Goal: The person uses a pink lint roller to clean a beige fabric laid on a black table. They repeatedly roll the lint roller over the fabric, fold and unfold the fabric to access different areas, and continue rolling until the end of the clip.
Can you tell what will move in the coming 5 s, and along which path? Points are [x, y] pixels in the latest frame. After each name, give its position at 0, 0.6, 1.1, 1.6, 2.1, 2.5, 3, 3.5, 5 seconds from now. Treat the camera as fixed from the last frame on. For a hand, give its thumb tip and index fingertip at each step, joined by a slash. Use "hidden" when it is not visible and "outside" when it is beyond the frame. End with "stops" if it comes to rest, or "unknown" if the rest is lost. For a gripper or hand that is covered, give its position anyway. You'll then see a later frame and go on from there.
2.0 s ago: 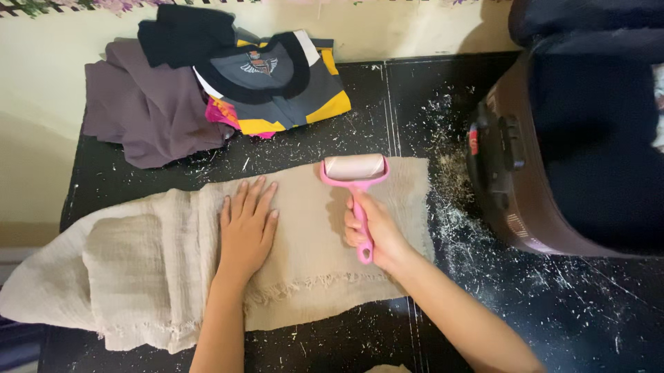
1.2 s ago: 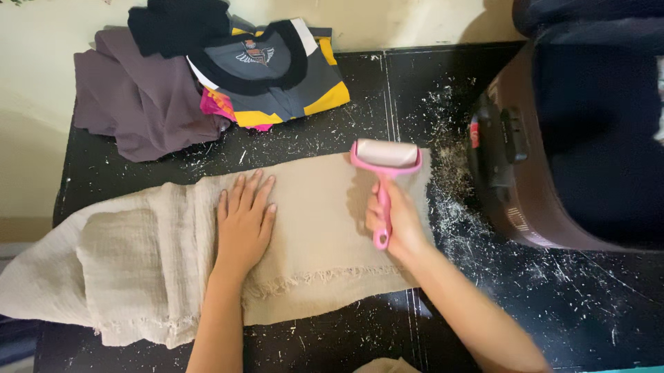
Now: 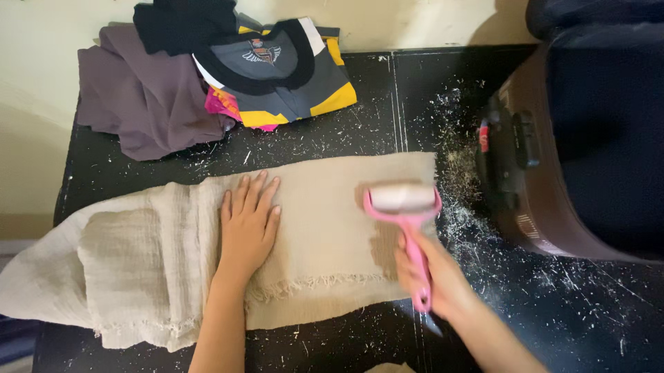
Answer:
pink lint roller: [405, 214] [396, 168] [391, 233] [370, 170] [398, 199] [307, 182] [408, 215] [325, 220] [306, 277]
right hand: [415, 232]/[404, 246] [403, 177]/[393, 194] [406, 251]/[395, 270] [380, 179]/[373, 197] [415, 199]/[431, 224] [316, 179]/[349, 199] [417, 217]/[444, 235] [334, 220]/[368, 233] [314, 278]/[345, 281]

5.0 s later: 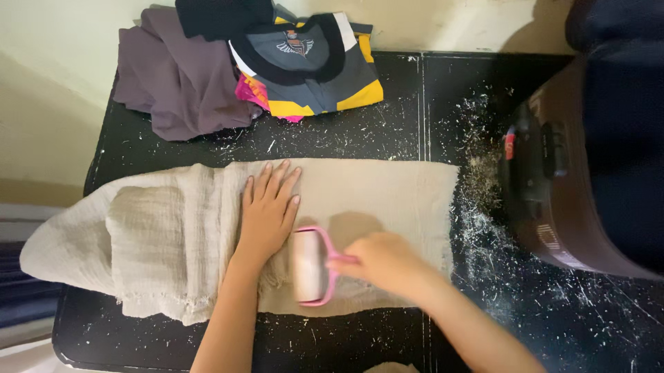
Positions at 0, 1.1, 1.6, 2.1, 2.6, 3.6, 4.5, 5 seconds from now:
pink lint roller: [322, 266] [327, 281] [445, 284] [348, 275] [393, 280] [371, 271] [368, 263] [366, 179]
right hand: [330, 268]/[359, 274] [338, 286]/[366, 291] [457, 285]/[478, 308] [360, 279]/[391, 291] [418, 307]/[413, 312] [379, 289]/[377, 311] [370, 283]/[367, 303] [365, 192]/[357, 205]

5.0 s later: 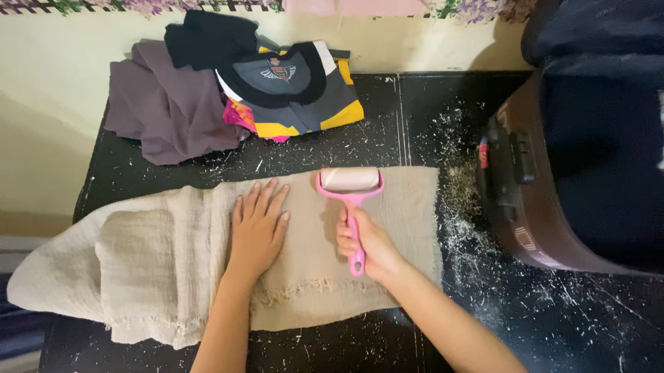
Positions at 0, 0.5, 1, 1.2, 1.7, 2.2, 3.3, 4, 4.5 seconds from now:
pink lint roller: [351, 195] [386, 263] [393, 190] [400, 233] [405, 184] [419, 267] [426, 282] [361, 288] [408, 261]
right hand: [351, 207]/[344, 220] [391, 284]/[381, 298] [392, 206]/[384, 217] [405, 253]/[394, 267] [405, 195]/[397, 208] [431, 290]/[419, 309] [434, 282]/[460, 305] [367, 288]/[389, 295] [424, 257]/[439, 275]

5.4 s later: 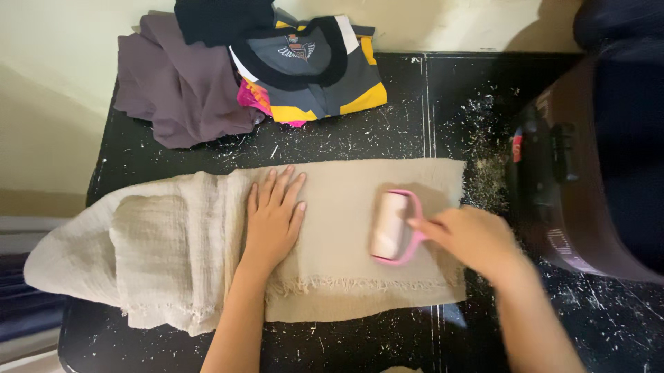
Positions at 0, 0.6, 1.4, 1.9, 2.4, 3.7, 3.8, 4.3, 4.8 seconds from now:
pink lint roller: [405, 227] [433, 212] [399, 180] [359, 188] [426, 212] [337, 281] [320, 287] [500, 294] [569, 317]
right hand: [411, 227]/[446, 248] [432, 206]/[457, 220] [395, 176]/[427, 175] [365, 184]/[387, 190] [433, 207]/[462, 223] [340, 280]/[357, 282] [325, 286]/[341, 286] [519, 300]/[539, 319] [594, 316]/[599, 305]

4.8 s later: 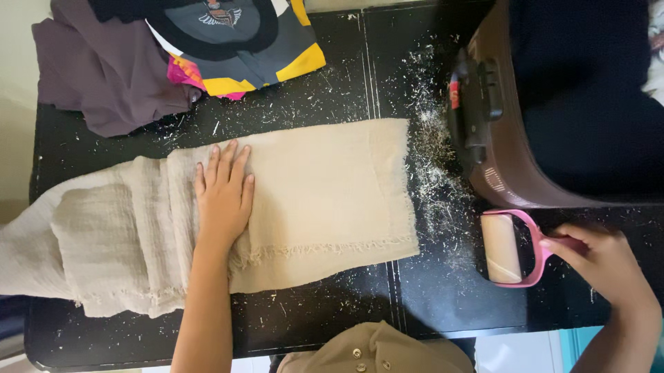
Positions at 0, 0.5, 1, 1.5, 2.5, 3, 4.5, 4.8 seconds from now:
beige fringed fabric: [199, 223] [199, 223] [223, 232] [283, 231] [223, 232] [220, 232] [225, 237] [231, 234]
left hand: [251, 178]/[246, 149] [254, 178]/[246, 148] [285, 188]/[278, 157] [409, 224]/[415, 183] [292, 227]/[293, 208] [337, 210]/[337, 174] [285, 201]/[270, 167] [298, 200]/[281, 166]
right hand: [546, 244]/[551, 232] [405, 214]/[422, 181] [408, 202]/[406, 181] [462, 222]/[469, 180] [358, 224]/[359, 183] [341, 215]/[347, 172] [380, 218]/[406, 170] [381, 203]/[388, 161]

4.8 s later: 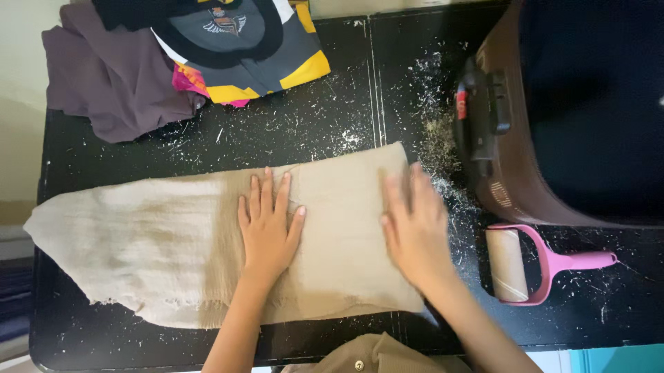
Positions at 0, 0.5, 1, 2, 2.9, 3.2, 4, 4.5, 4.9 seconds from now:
pink lint roller: [534, 263] [534, 263] [526, 267] [373, 193] [393, 193] [404, 201] [415, 229] [363, 267] [406, 275]
left hand: [302, 209]/[285, 175] [307, 216]/[295, 179] [320, 194]/[322, 162] [303, 186]/[312, 159] [298, 183]/[294, 153] [301, 182]/[295, 160] [299, 186]/[305, 168] [307, 188]/[315, 176] [315, 194]/[316, 168]
right hand: [386, 216]/[394, 174] [471, 243]/[474, 229] [538, 251]/[548, 249] [382, 184]/[399, 199] [405, 188]/[415, 190] [415, 195]/[425, 198] [427, 212]/[442, 230] [390, 262]/[375, 227] [418, 260]/[437, 281]

